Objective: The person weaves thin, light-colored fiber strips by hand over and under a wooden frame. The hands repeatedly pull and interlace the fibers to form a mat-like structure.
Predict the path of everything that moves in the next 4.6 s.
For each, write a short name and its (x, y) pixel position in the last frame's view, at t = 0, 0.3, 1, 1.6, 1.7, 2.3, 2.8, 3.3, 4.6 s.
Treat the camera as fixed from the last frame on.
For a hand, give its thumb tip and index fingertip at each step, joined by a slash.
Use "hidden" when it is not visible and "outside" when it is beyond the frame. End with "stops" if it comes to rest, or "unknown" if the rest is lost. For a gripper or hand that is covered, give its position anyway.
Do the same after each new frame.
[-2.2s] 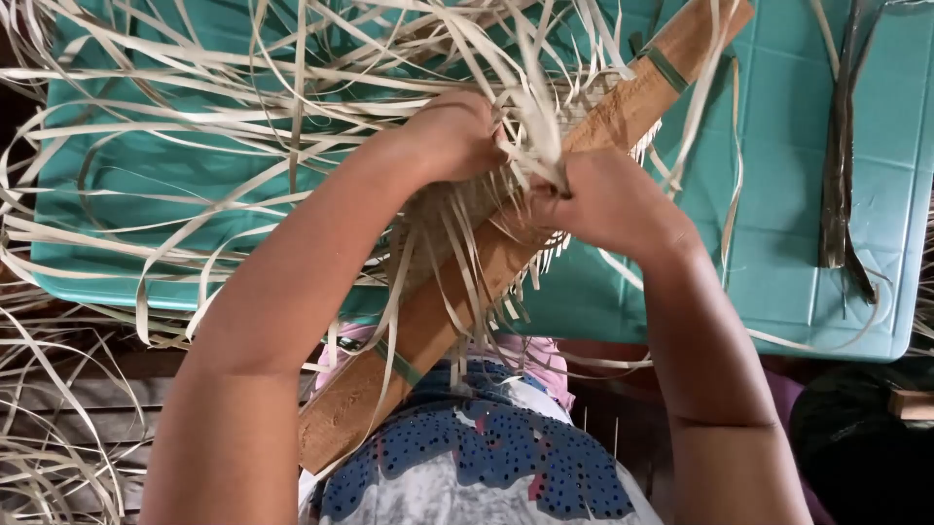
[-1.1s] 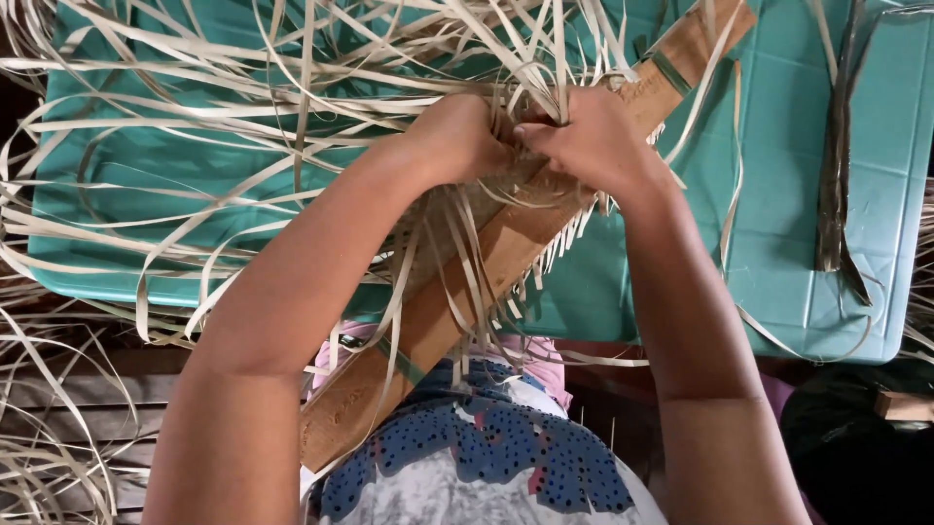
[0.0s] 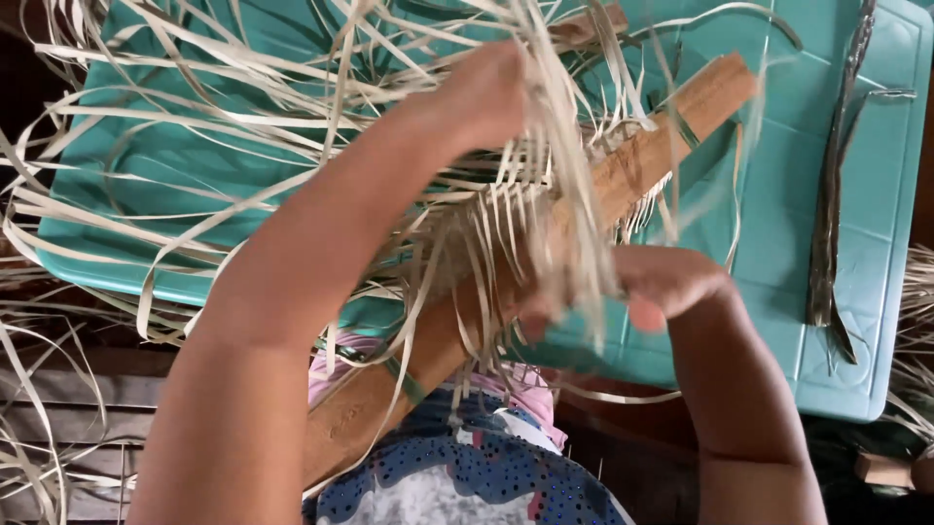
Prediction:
bunch of pale fiber strips, partly woven: (547, 160) (577, 121) (606, 130) (542, 131) (554, 133) (547, 130) (578, 129) (520, 142) (513, 175)
left hand: (545, 105)/(542, 105) (600, 62)/(607, 60) (557, 115)/(574, 91) outside outside (487, 42)/(473, 4) (546, 134)/(513, 164) outside (561, 289)/(577, 239)
right hand: (653, 319)/(530, 307) (690, 325)/(598, 258) (632, 230)/(630, 184) (644, 294)/(646, 247) (637, 271)/(641, 231) (694, 239)/(767, 210) (616, 183)/(628, 133) (603, 212)/(603, 189) (551, 173)/(551, 178)

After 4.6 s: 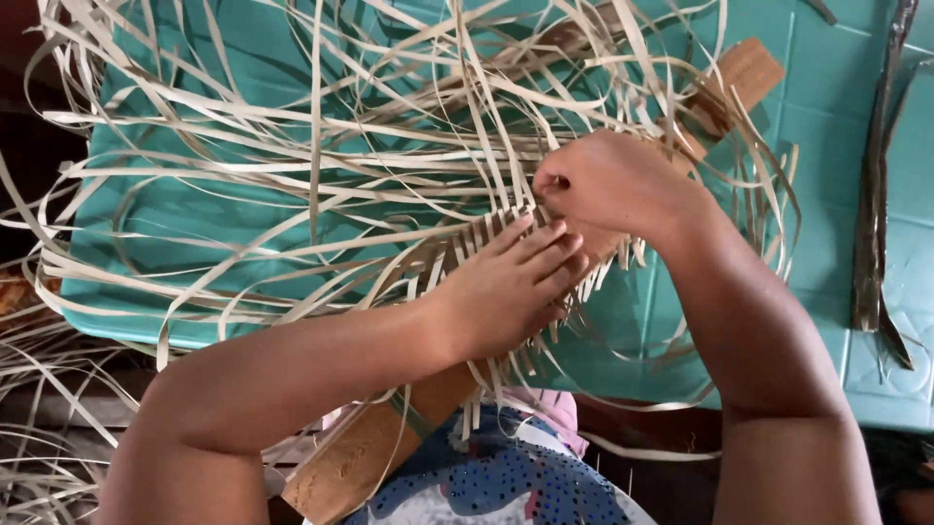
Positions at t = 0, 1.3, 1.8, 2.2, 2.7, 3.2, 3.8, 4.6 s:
bunch of pale fiber strips, partly woven: (511, 197) (564, 187) (501, 209) (499, 208) (507, 203) (533, 182) (512, 199) (513, 202)
left hand: (568, 313)/(582, 259) (533, 216)/(512, 223) (374, 229)/(344, 255) (374, 152)/(400, 74) (485, 158)/(489, 183) (537, 193)/(512, 195) (386, 202)/(356, 236) (480, 194)/(456, 213)
right hand: (549, 193)/(551, 196) (435, 302)/(426, 292) (536, 202)/(528, 196) (529, 197)/(529, 198) (533, 196)/(530, 195) (540, 193)/(532, 184) (549, 190)/(547, 191) (543, 186)/(544, 186)

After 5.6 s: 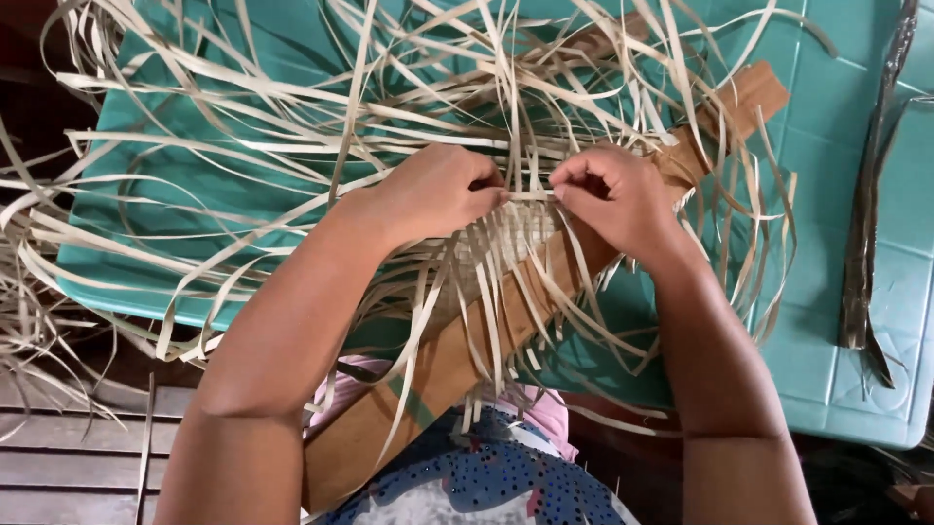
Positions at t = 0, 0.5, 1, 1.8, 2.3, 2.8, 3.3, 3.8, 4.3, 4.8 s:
right hand: (555, 190)/(553, 181) (550, 192)/(554, 189) (551, 177)/(548, 166) (509, 225)/(525, 231) (507, 236)/(517, 234) (514, 235)/(527, 232) (525, 178)/(540, 171) (588, 97)/(586, 96) (526, 180)/(526, 176) (524, 235)/(527, 229)

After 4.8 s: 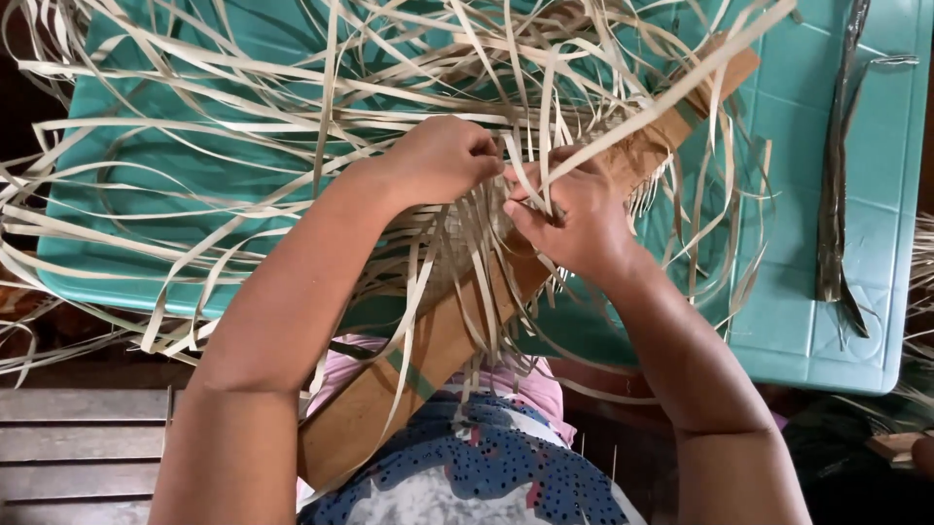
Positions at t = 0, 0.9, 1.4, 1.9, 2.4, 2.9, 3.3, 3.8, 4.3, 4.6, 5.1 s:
bunch of pale fiber strips, partly woven: (514, 168) (525, 156) (525, 150) (525, 156) (527, 153) (525, 148) (525, 148) (556, 151) (540, 154) stops
left hand: (497, 168)/(489, 188) (506, 170)/(477, 180) (514, 162)/(484, 175) (515, 161)/(496, 175) (506, 174)/(481, 182) (507, 178)/(495, 179) (508, 175)/(486, 190) (513, 170)/(495, 184) (513, 162)/(489, 178) (519, 164)/(492, 180) (520, 174)/(497, 168)
right hand: (512, 205)/(514, 200) (526, 201)/(539, 208) (520, 203)/(535, 197) (527, 189)/(547, 174) (529, 128)/(583, 135) (536, 162)/(555, 167) (516, 187)/(541, 194) (564, 176)/(565, 177) (532, 194)/(561, 201) (540, 156)/(566, 164) (548, 134)/(554, 137)

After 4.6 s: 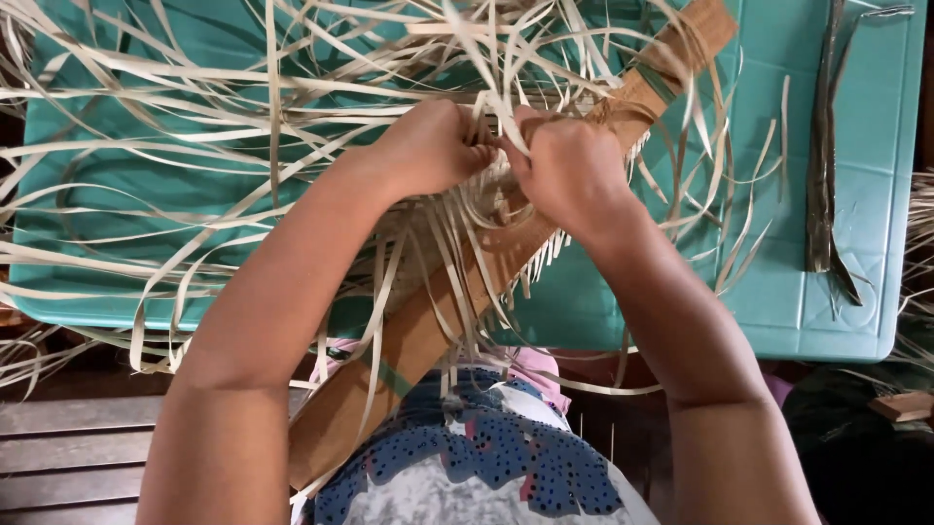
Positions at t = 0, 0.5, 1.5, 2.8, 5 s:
bunch of pale fiber strips, partly woven: (504, 134) (500, 137) (523, 132) (530, 127) (480, 147)
left hand: (485, 154)/(456, 173) (488, 163)/(461, 160) (493, 154)/(476, 163) (500, 153)/(477, 163) outside
right hand: (507, 143)/(536, 149) (510, 121)/(520, 123) (536, 146)/(544, 151) (545, 65)/(560, 7) (671, 181)/(670, 176)

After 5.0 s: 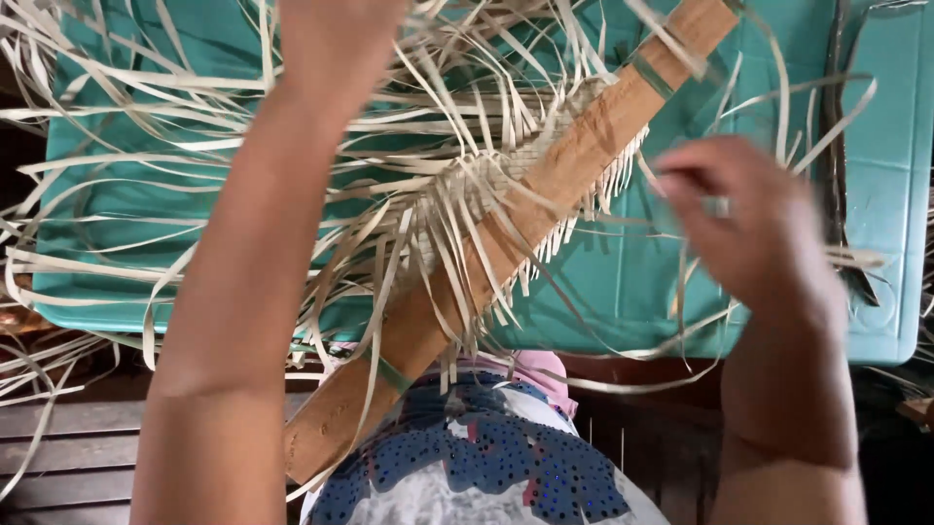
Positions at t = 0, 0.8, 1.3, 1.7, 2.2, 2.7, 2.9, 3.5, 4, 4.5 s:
bunch of pale fiber strips, partly woven: (474, 153) (486, 149) (481, 152) (481, 148) (466, 150) (471, 156) (471, 158) (467, 154) (476, 139) (499, 132)
left hand: (413, 10)/outside (547, 251)/(551, 212) (548, 249)/(553, 212) (548, 250)/(553, 214) (547, 252)/(555, 214) (546, 255)/(555, 216) (546, 255)/(556, 214) (547, 253)/(554, 217) (548, 249)/(549, 220) (539, 224)/(535, 192)
right hand: (665, 182)/(663, 177) (508, 140)/(511, 137) (513, 137)/(520, 146) (513, 132)/(522, 150) (487, 143)/(499, 140) (489, 142)/(500, 143) (488, 145)/(497, 147) (493, 134)/(499, 140) (476, 139)/(480, 125) (494, 126)/(498, 125)

